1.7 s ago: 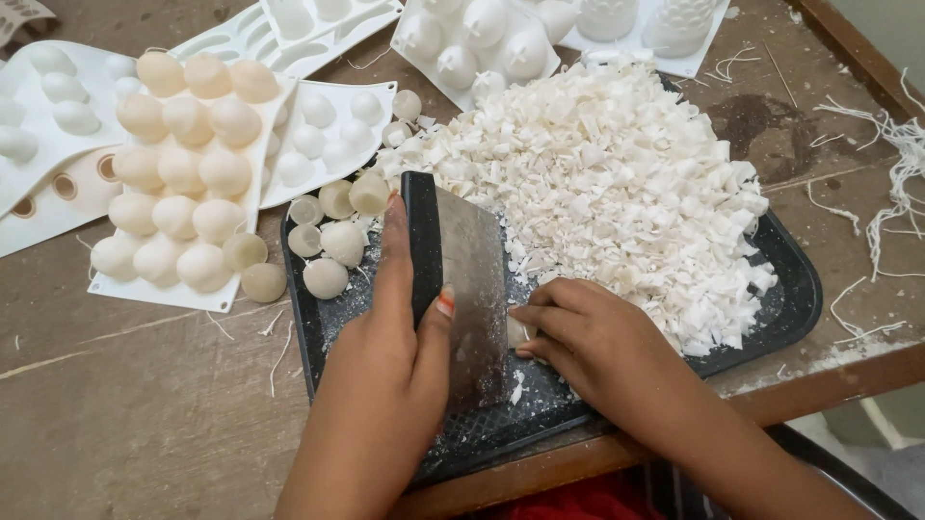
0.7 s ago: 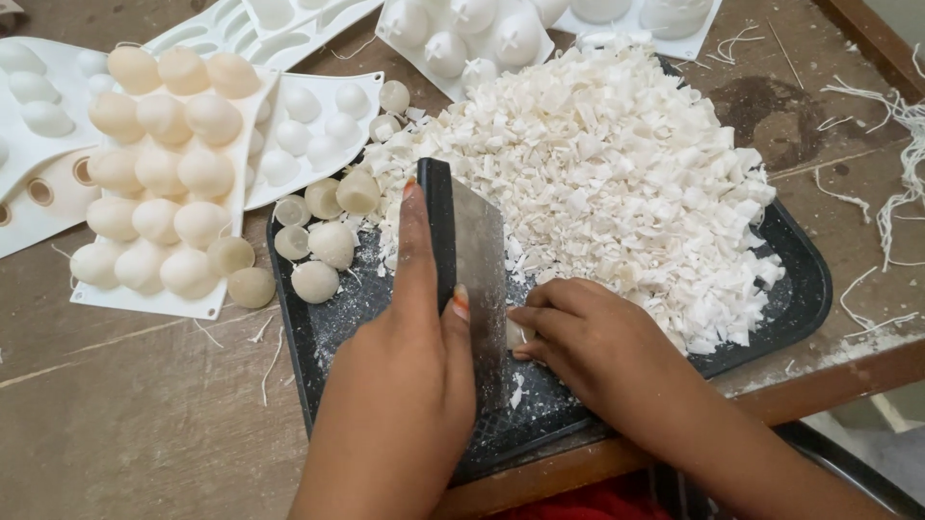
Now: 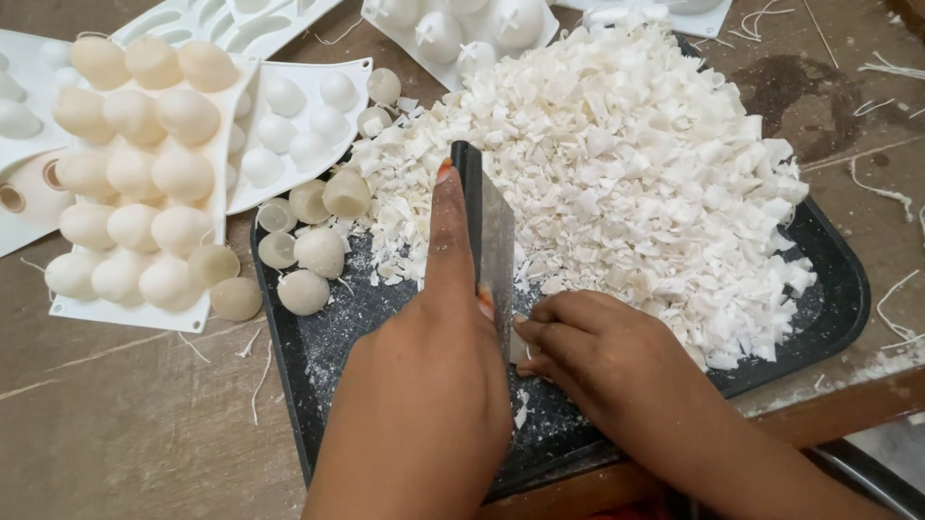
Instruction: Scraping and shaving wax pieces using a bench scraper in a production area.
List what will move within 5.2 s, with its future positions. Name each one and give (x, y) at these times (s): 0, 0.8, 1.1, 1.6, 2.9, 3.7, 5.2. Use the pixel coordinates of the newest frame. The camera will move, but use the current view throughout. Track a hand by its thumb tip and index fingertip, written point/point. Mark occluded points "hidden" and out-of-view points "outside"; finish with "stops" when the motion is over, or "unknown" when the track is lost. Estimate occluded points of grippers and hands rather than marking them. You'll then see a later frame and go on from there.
metal bench scraper with black handle: (488, 267) (489, 263) (404, 325) (387, 358) (448, 335) (476, 289) (442, 344)
left hand: (486, 309)/(426, 184) (483, 298)/(430, 178) (372, 325)/(301, 227) (350, 362)/(299, 279) (427, 358)/(351, 254) (480, 352)/(414, 232) (423, 341)/(349, 255)
right hand: (533, 373)/(522, 326) (532, 372)/(529, 339) (532, 374)/(509, 332) (519, 384)/(503, 334) (518, 378)/(506, 334) (520, 373)/(522, 340) (520, 385)/(521, 345)

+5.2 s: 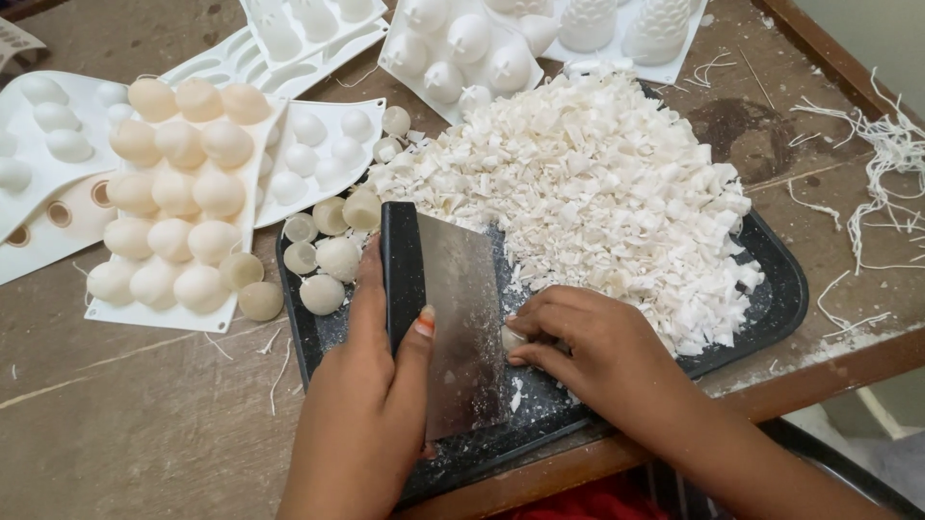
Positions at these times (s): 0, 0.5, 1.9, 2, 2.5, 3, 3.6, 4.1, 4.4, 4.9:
metal bench scraper with black handle: (448, 321) (485, 291) (460, 312) (457, 311) (466, 311) (474, 306) (464, 308) (467, 308) (479, 301) (499, 281)
left hand: (433, 314)/(367, 248) (486, 332)/(422, 226) (443, 330)/(376, 233) (442, 328)/(377, 230) (452, 325)/(390, 230) (470, 320)/(413, 231) (450, 323)/(390, 232) (453, 328)/(393, 232) (472, 328)/(403, 226) (504, 333)/(448, 225)

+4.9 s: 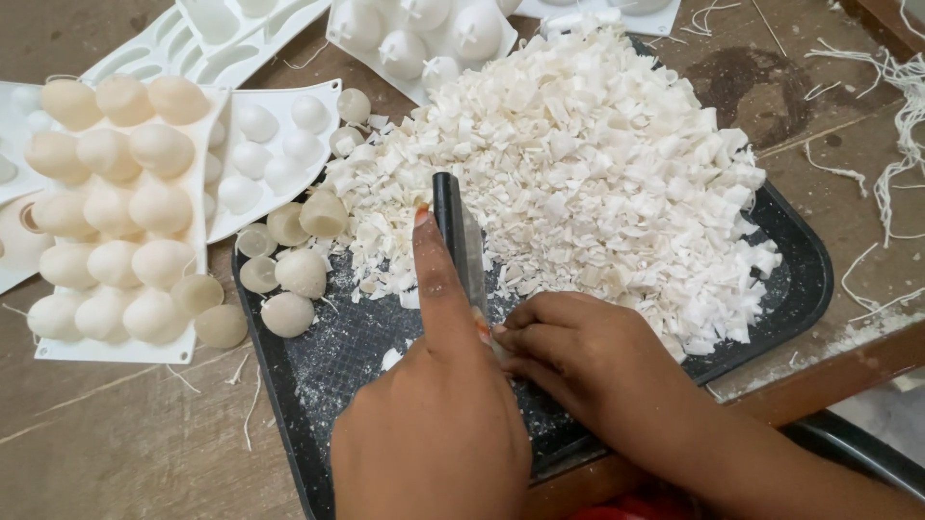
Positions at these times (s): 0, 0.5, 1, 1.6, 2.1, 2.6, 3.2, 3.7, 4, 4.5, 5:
metal bench scraper with black handle: (471, 289) (421, 326) (370, 365) (377, 383) (398, 362) (410, 351) (438, 318) (455, 289) (470, 270) (406, 373) (419, 366)
left hand: (480, 348)/(408, 227) (395, 333)/(331, 251) (323, 372)/(288, 333) (347, 361)/(269, 292) (381, 334)/(269, 224) (390, 333)/(297, 221) (431, 312)/(346, 176) (460, 302)/(390, 174) (483, 306)/(412, 151) (381, 345)/(275, 228) (403, 339)/(307, 226)
right hand: (513, 369)/(511, 348) (503, 373)/(499, 337) (500, 379)/(484, 331) (498, 374)/(485, 339) (498, 375)/(488, 343) (497, 374)/(488, 342) (502, 372)/(494, 344) (519, 370)/(506, 347) (518, 373)/(504, 346) (515, 381)/(491, 337) (513, 375)/(504, 340)

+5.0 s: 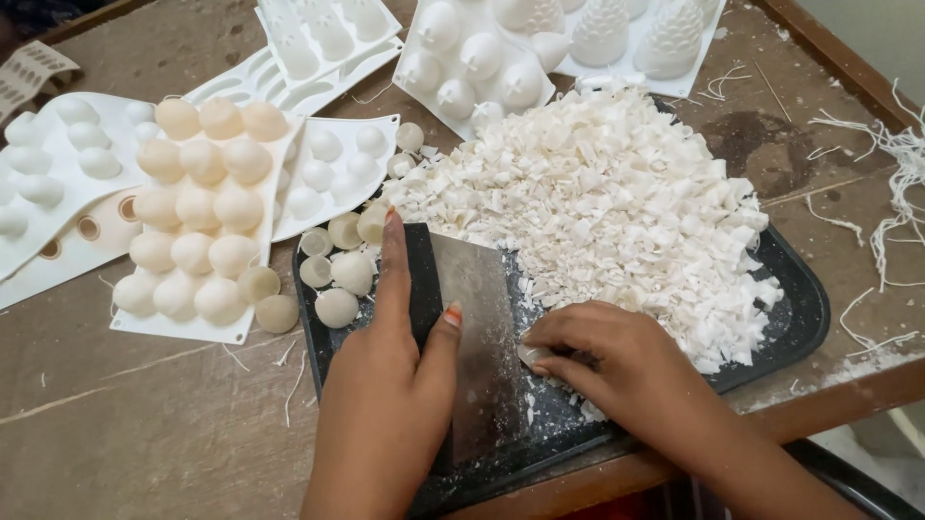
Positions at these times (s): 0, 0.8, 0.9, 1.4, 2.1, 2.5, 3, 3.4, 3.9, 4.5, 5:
metal bench scraper with black handle: (462, 344) (470, 325) (472, 323) (475, 316) (486, 315) (435, 330) (446, 337) (448, 341) (453, 341) (470, 332) (480, 315)
left hand: (452, 318)/(381, 220) (461, 298)/(397, 203) (460, 294)/(402, 200) (467, 287)/(419, 192) (479, 284)/(421, 186) (422, 295)/(342, 214) (431, 302)/(350, 216) (437, 297)/(358, 210) (440, 310)/(366, 218) (453, 295)/(384, 204) (475, 287)/(420, 195)

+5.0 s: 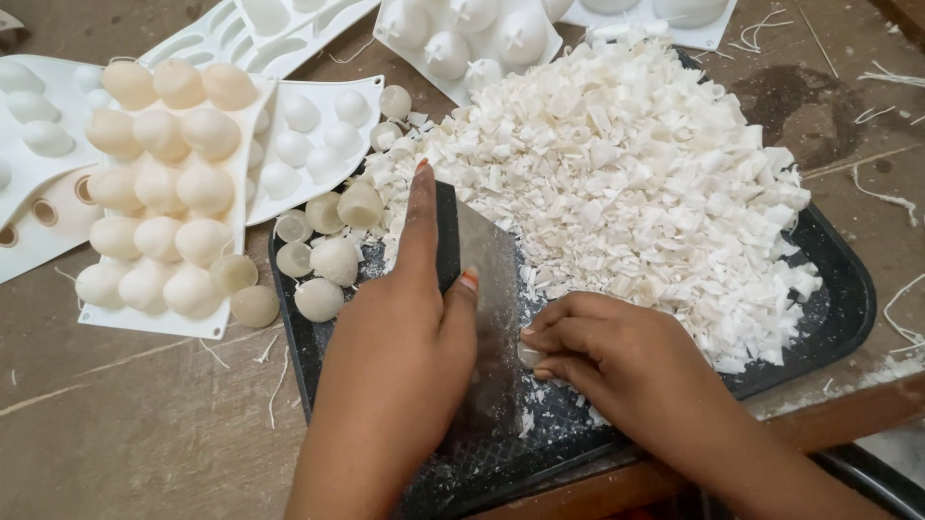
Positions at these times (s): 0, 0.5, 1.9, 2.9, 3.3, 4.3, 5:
metal bench scraper with black handle: (476, 315) (479, 321) (462, 325) (443, 340) (451, 347) (491, 275) (446, 340)
left hand: (470, 284)/(408, 177) (469, 294)/(407, 184) (451, 289)/(375, 179) (419, 299)/(344, 210) (425, 307)/(352, 213) (494, 289)/(431, 175) (434, 309)/(356, 197)

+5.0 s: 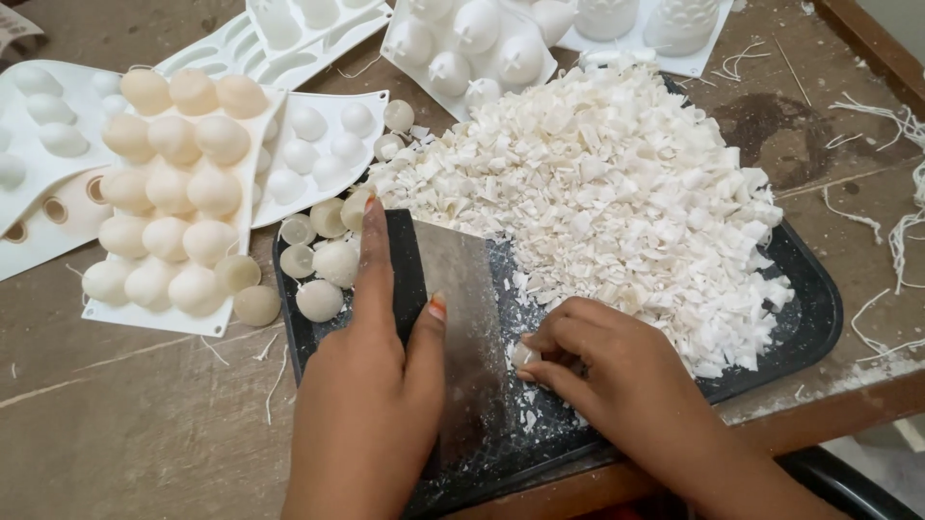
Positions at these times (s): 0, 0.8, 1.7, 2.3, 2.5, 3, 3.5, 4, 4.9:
metal bench scraper with black handle: (447, 339) (466, 330) (444, 338) (446, 338) (453, 336) (469, 322) (484, 303) (484, 297) (512, 267)
left hand: (436, 309)/(364, 201) (469, 312)/(394, 199) (429, 309)/(358, 210) (431, 308)/(360, 200) (438, 309)/(368, 200) (465, 304)/(397, 188) (479, 292)/(419, 185) (481, 290)/(422, 184) (512, 309)/(450, 178)

